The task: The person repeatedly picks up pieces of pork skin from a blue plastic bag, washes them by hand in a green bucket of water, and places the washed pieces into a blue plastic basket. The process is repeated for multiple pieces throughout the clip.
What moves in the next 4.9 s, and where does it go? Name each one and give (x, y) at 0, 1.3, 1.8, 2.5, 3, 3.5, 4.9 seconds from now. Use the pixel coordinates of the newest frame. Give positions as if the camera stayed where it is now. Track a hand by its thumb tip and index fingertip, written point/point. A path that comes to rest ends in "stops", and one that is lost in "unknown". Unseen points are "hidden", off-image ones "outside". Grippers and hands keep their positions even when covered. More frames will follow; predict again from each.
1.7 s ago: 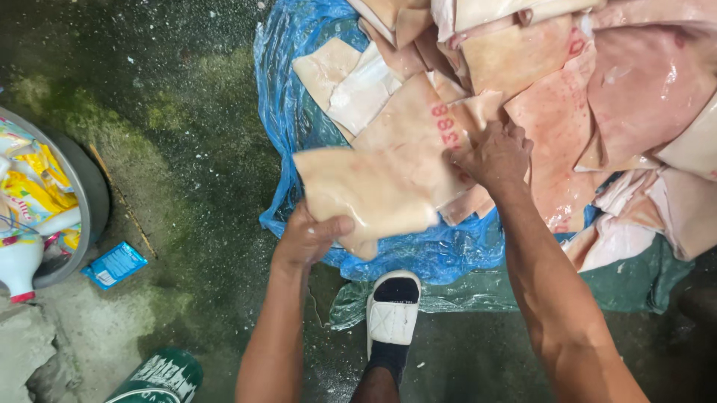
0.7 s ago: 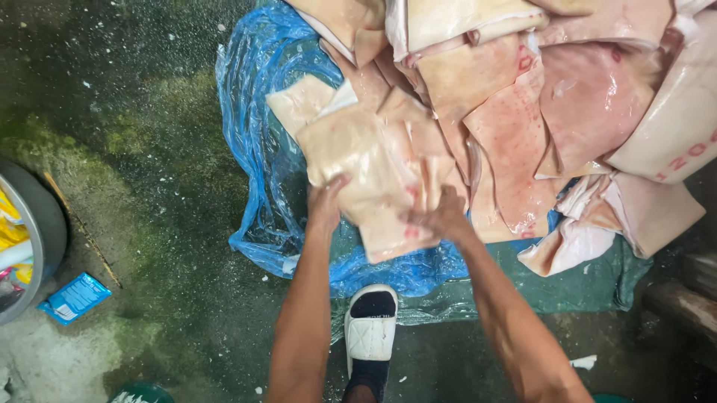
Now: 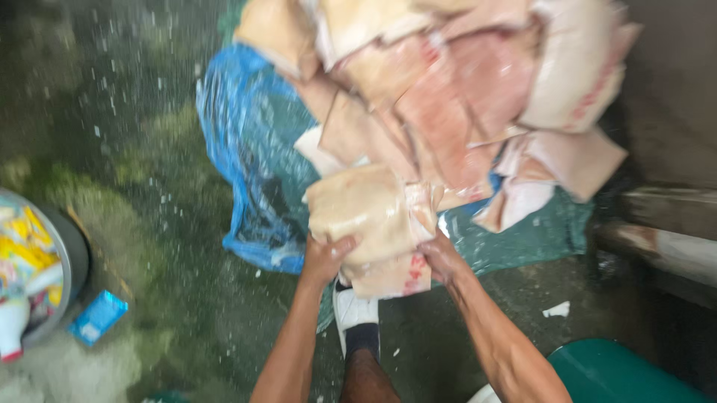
stack of pale pork skin pieces: (370, 222) outside outside outside outside outside outside
left hand: (355, 237)/(348, 210) outside outside outside outside outside outside
right hand: (414, 250)/(410, 214) outside outside outside outside outside outside

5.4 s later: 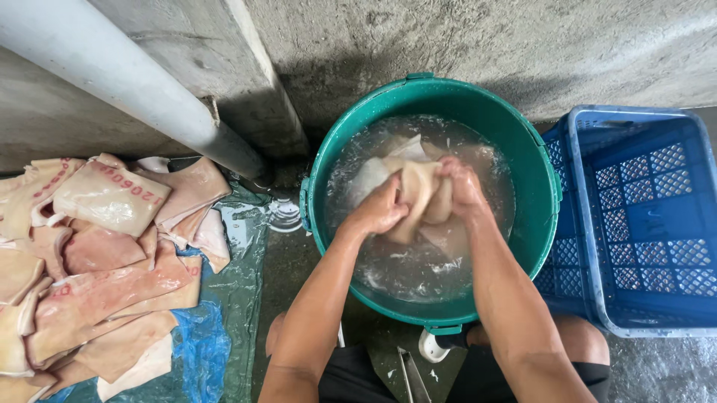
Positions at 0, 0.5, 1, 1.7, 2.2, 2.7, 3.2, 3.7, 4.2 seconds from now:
stack of pale pork skin pieces: (417, 193) (396, 201) (406, 189) (413, 210) (423, 204) (412, 161) (371, 159) (404, 201) (389, 180)
left hand: (408, 209)/(405, 172) (376, 204)/(370, 159) (385, 193)/(373, 181) (393, 228)/(397, 198) (426, 218)/(412, 188) (403, 183)/(398, 169) (366, 169)/(366, 159) (396, 185)/(407, 183) (369, 183)/(383, 191)
right hand: (444, 170)/(438, 165) (405, 187)/(410, 161) (388, 197)/(386, 174) (417, 177)/(424, 169) (425, 189)/(417, 184) (435, 150)/(427, 144) (449, 219)/(443, 213) (425, 152)/(437, 117) (447, 172)/(447, 174)

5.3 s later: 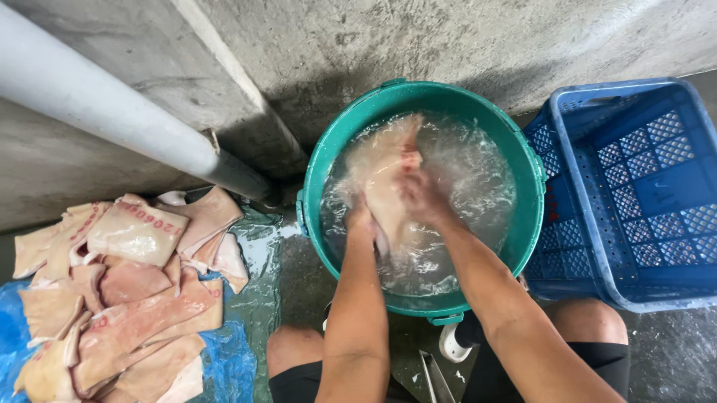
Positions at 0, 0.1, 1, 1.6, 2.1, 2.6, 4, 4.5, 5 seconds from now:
stack of pale pork skin pieces: (387, 179) (390, 175) (399, 167) (396, 191) (409, 193) (400, 199) (446, 206) (465, 212) (626, 201)
left hand: (362, 189)/(367, 203) (366, 192)/(366, 204) (379, 194)/(383, 193) (370, 176)/(369, 175) (357, 180)/(368, 167) (399, 197)/(377, 169) (436, 228)/(434, 203) (444, 231)/(441, 203) (546, 199)/(556, 162)
right hand: (400, 202)/(400, 179) (412, 201)/(417, 186) (393, 210)/(401, 180) (434, 201)/(428, 187) (430, 164)/(422, 149) (416, 165)/(420, 165) (500, 207)/(491, 182) (528, 216)/(528, 189) outside

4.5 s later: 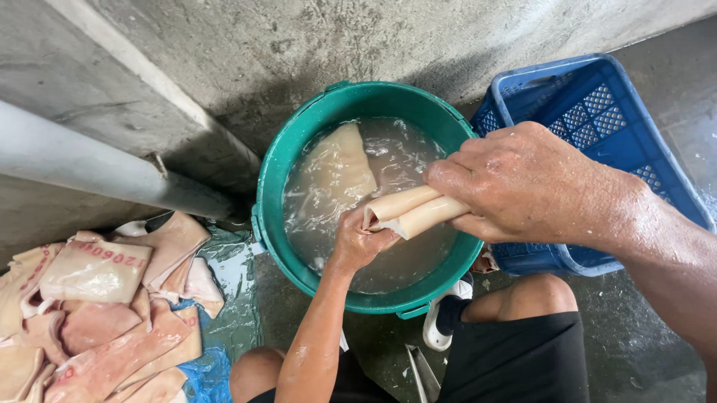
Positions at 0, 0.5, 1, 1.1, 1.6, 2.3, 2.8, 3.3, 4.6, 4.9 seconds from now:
stack of pale pork skin pieces: (414, 210) (559, 178) (674, 191) (667, 190) (555, 178) (531, 176) (541, 164) stops
narrow pale pork skin piece: (338, 170) (338, 170) (338, 170) (338, 170) (338, 170) (338, 170) (338, 170) (338, 170) (339, 225) (343, 238)
left hand: (400, 231)/(395, 204) (485, 188)/(488, 153) (603, 189)/(615, 168) (603, 189)/(610, 173) (524, 183)/(526, 180) (528, 206)/(546, 184) (581, 167)/(588, 140) (479, 132)/(485, 107) (321, 217)/(323, 222) (302, 215)/(324, 215)
right hand: (456, 208)/(450, 183) (642, 189)/(662, 123) outside outside (611, 167)/(623, 172) (542, 196)/(560, 185) (569, 166)/(582, 160) (499, 121)/(496, 118) (363, 193)/(371, 179) (327, 248)/(320, 226)

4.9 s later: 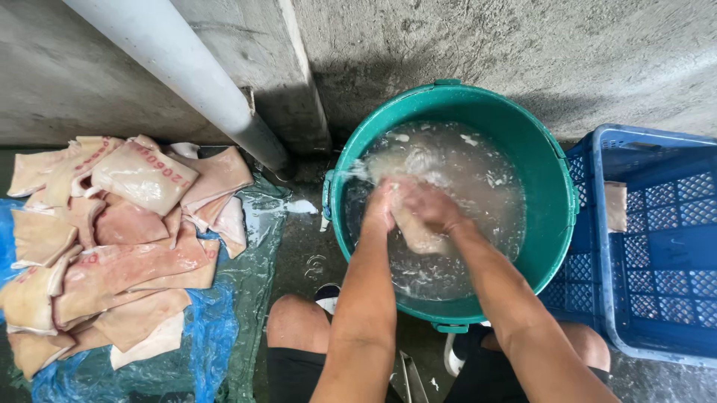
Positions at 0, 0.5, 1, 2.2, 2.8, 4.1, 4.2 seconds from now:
narrow pale pork skin piece: (414, 207) (417, 188) (413, 212) (426, 146) hidden hidden hidden
broad pinkish pork skin piece: hidden (468, 196) (474, 194) (471, 180) (425, 188) (448, 167) (428, 156)
left hand: (387, 173)/(401, 181) (398, 180)/(393, 175) (391, 198)/(386, 192) (463, 187)/(438, 160) (416, 175)/(419, 178) (437, 193)/(424, 188) (414, 179)/(417, 185)
right hand: (398, 212)/(397, 189) (453, 207)/(464, 196) (498, 183)/(492, 164) (507, 158)/(511, 150) (435, 181)/(441, 162) (464, 180)/(481, 173) (439, 179)/(454, 159)

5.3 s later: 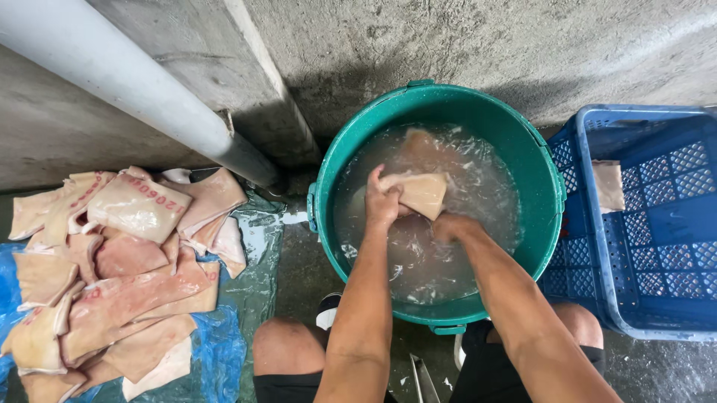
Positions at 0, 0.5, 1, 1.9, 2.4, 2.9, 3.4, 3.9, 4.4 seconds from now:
broad pinkish pork skin piece: (414, 193) (438, 209) (415, 216) (416, 204) (419, 171) (413, 164) (437, 166) (421, 178) (415, 188)
left hand: (400, 187)/(378, 165) (404, 188)/(417, 185) (398, 184)/(399, 180) (382, 171)/(385, 184) (406, 192)/(389, 189) (403, 186)/(386, 175) (434, 190)/(412, 172) (426, 185)/(414, 183) (438, 180)/(429, 165)
right hand: (431, 240)/(441, 234) (451, 173)/(455, 167) (420, 188)/(415, 180) (432, 195)/(436, 177) (414, 188)/(443, 164) (403, 209)/(409, 179) (451, 164)/(449, 174) (443, 174)/(453, 176) (435, 174)/(429, 170)

